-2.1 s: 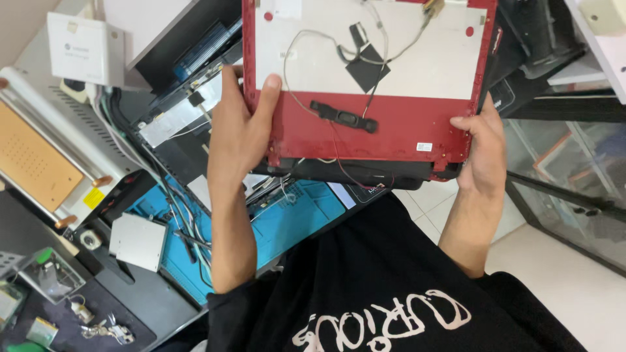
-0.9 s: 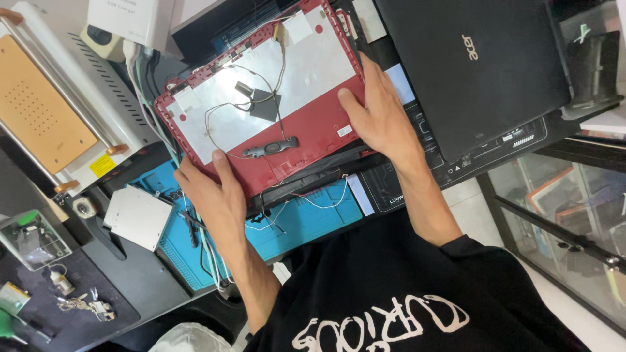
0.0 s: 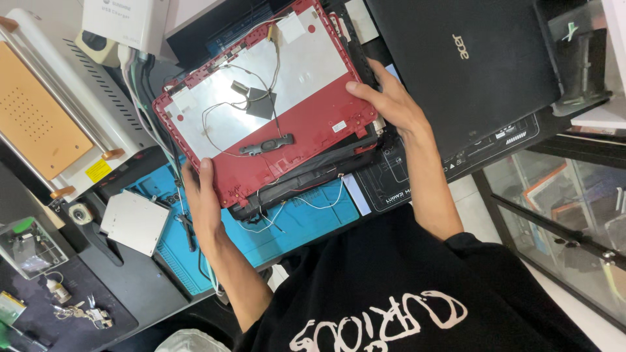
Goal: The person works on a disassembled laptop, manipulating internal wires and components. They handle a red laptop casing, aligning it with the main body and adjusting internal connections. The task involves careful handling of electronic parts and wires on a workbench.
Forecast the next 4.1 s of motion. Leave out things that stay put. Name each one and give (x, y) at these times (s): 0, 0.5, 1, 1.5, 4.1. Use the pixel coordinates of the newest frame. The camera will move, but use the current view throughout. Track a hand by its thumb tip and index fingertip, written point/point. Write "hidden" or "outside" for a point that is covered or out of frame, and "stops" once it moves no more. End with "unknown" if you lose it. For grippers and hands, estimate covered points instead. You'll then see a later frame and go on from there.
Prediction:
red laptop lid with silver foil lining: (264, 103) (264, 104) (269, 120) (306, 126) (543, 87)
stack of laptop screen and casing panels: (305, 166) (309, 165) (313, 181) (334, 206) (485, 112)
black laptop lid with foil and antenna wires: (305, 182) (304, 184) (309, 200) (316, 225) (462, 138)
small black speaker with red wire: (267, 145) (265, 144) (270, 163) (300, 173) (528, 61)
left hand: (204, 162)/(195, 152) (202, 161)/(197, 154) (207, 178)/(198, 167) (224, 168)/(210, 151) (382, 16)/(373, 28)
right hand: (351, 88)/(359, 58) (346, 77)/(350, 62) (352, 98)/(360, 75) (412, 125)/(411, 101) (559, 168)/(583, 160)

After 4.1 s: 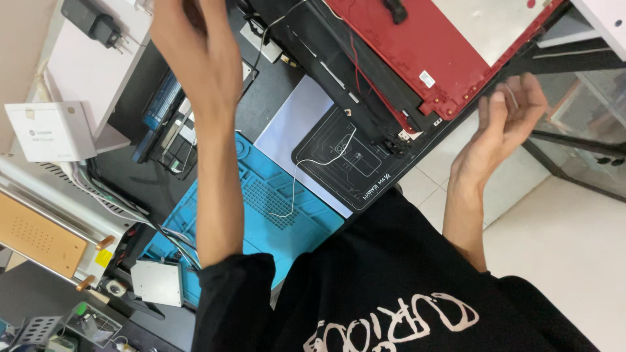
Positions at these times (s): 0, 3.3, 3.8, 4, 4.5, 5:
red laptop lid with silver foil lining: (455, 20) (486, 41) (469, 37) (455, 34) (297, 66) (247, 139)
stack of laptop screen and casing panels: (377, 73) (428, 87) (421, 88) (407, 88) (303, 168) (286, 227)
small black speaker with red wire: (394, 8) hidden (429, 28) (404, 30) (279, 100) (247, 185)
right hand: (496, 99)/(522, 81) (511, 85)/(525, 59) (501, 77)/(504, 49) (488, 75)/(494, 44) (401, 109)/(415, 65) (345, 157)/(351, 110)

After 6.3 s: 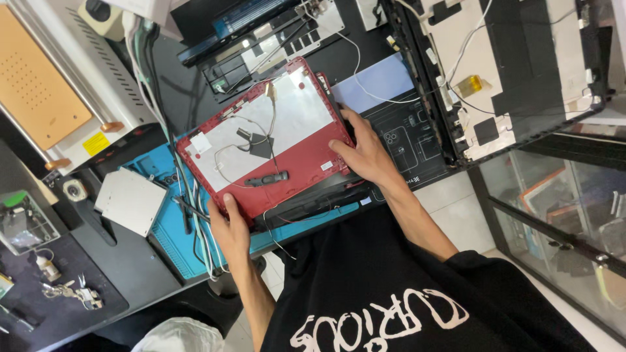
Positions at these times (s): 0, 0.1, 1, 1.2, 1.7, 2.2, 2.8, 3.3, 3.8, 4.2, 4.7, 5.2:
red laptop lid with silver foil lining: (264, 144) (268, 143) (272, 156) (275, 160) (282, 159) (282, 174) (288, 173) (288, 169) (277, 68) (265, 43) (267, 39) (269, 38)
stack of laptop screen and casing panels: (308, 198) (305, 198) (305, 210) (304, 212) (305, 210) (283, 172) (285, 164) (286, 161) (301, 124) (296, 99) (298, 94) (300, 93)
small black speaker with red wire: (267, 179) (269, 178) (275, 190) (274, 192) (277, 192) (272, 203) (282, 200) (286, 199) (279, 108) (267, 79) (267, 75) (267, 73)
left hand: (227, 195)/(221, 192) (230, 193)/(220, 189) (235, 199)/(215, 198) (235, 201)/(214, 197) (233, 200)/(217, 197) (230, 200)/(215, 199) (235, 197)/(222, 198) (242, 190)/(222, 180) (229, 110)/(214, 101) (217, 85)/(200, 82) (218, 78)/(200, 76) (221, 71)/(195, 72)
right hand: (332, 144)/(338, 112) (334, 143)/(339, 114) (347, 150)/(345, 127) (349, 157)/(349, 132) (355, 160)/(360, 152) (352, 179)/(361, 167) (346, 163)/(365, 129) (347, 141)/(358, 114) (338, 32)/outside (325, 0)/outside outside outside

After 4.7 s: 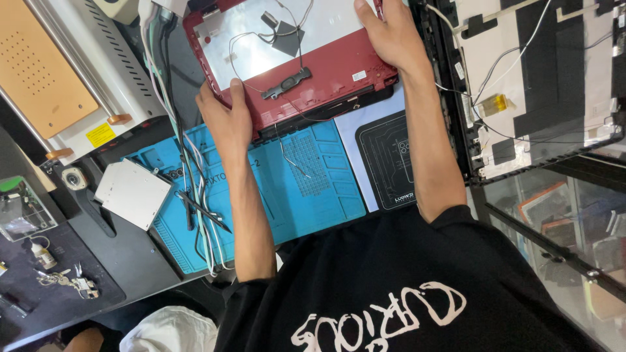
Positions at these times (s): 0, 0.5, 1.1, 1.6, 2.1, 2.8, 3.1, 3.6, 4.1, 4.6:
red laptop lid with silver foil lining: (291, 46) (294, 46) (295, 50) (295, 71) (307, 160) (288, 202) (281, 200) (289, 190) (305, 191) (305, 191)
stack of laptop screen and casing panels: (318, 110) (322, 109) (323, 113) (323, 103) (323, 90) (323, 90) (323, 90) (323, 90) (323, 90) (331, 70)
small black speaker with red wire: (287, 83) (288, 82) (290, 86) (292, 107) (330, 213) (373, 207) (374, 206) (378, 197) (381, 194) (382, 191)
left hand: (234, 82)/(214, 76) (239, 76)/(210, 72) (232, 85)/(213, 77) (229, 110)/(206, 91) (250, 198)/(229, 179) (225, 227)/(218, 215) (220, 228)/(212, 216) (232, 214)/(219, 205) (331, 125)/(326, 99) (341, 119)/(336, 92)
right hand: (361, 5)/outside (362, 9)/outside (368, 20)/(370, 8) (378, 39)/(381, 14) (372, 160)/(389, 113) (368, 169)/(369, 151) (367, 140)/(365, 137) (387, 141)/(380, 148) (384, 144)/(377, 146) (380, 149)/(370, 141)

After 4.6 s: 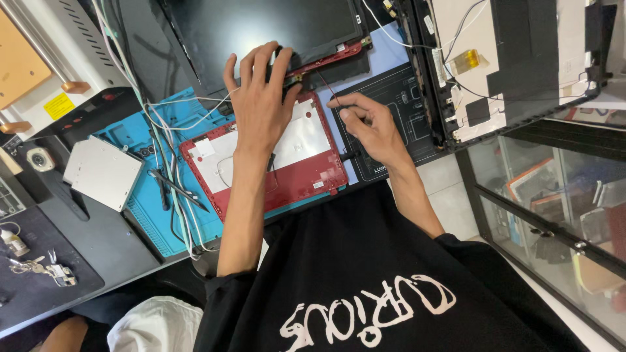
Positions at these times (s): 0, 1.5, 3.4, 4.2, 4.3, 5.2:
small black speaker with red wire: (348, 155) (327, 143) hidden hidden hidden hidden
left hand: (297, 85)/(286, 55) (308, 117)/(307, 96) (249, 137)/(245, 120) (205, 132)/(205, 114) (185, 125)/(196, 117) (200, 180)/(193, 177)
right hand: (341, 112)/(330, 106) (359, 148)/(351, 147) outside (281, 118)/(287, 107) (284, 120)/(288, 108) (308, 184)/(295, 184)

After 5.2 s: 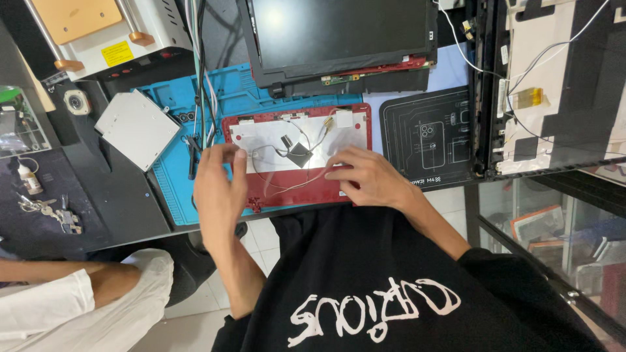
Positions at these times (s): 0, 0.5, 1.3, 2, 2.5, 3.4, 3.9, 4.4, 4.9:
red laptop lid with silver foil lining: (298, 157) (302, 155) (330, 145) (334, 141) (334, 141) (334, 141) (334, 141) (331, 141) (329, 139)
stack of laptop screen and casing panels: (342, 31) (342, 31) (342, 31) (353, 15) (348, 16) (346, 22) (342, 34) stops
left hand: (243, 154)/(235, 149) (247, 147)/(226, 136) (276, 108)/(252, 87) (351, 95)/(355, 49) (350, 91)/(352, 50) (333, 88)/(351, 49) (270, 99)/(263, 80) (258, 131)/(251, 113) (258, 131)/(249, 115)
right hand: (344, 179)/(332, 176) (368, 149)/(384, 113) (422, 99)/(434, 75) (431, 75)/(440, 62) (427, 73)/(438, 61) (423, 69)/(436, 63) (417, 93)/(426, 87) (399, 104)/(409, 93) (397, 103)/(408, 86)

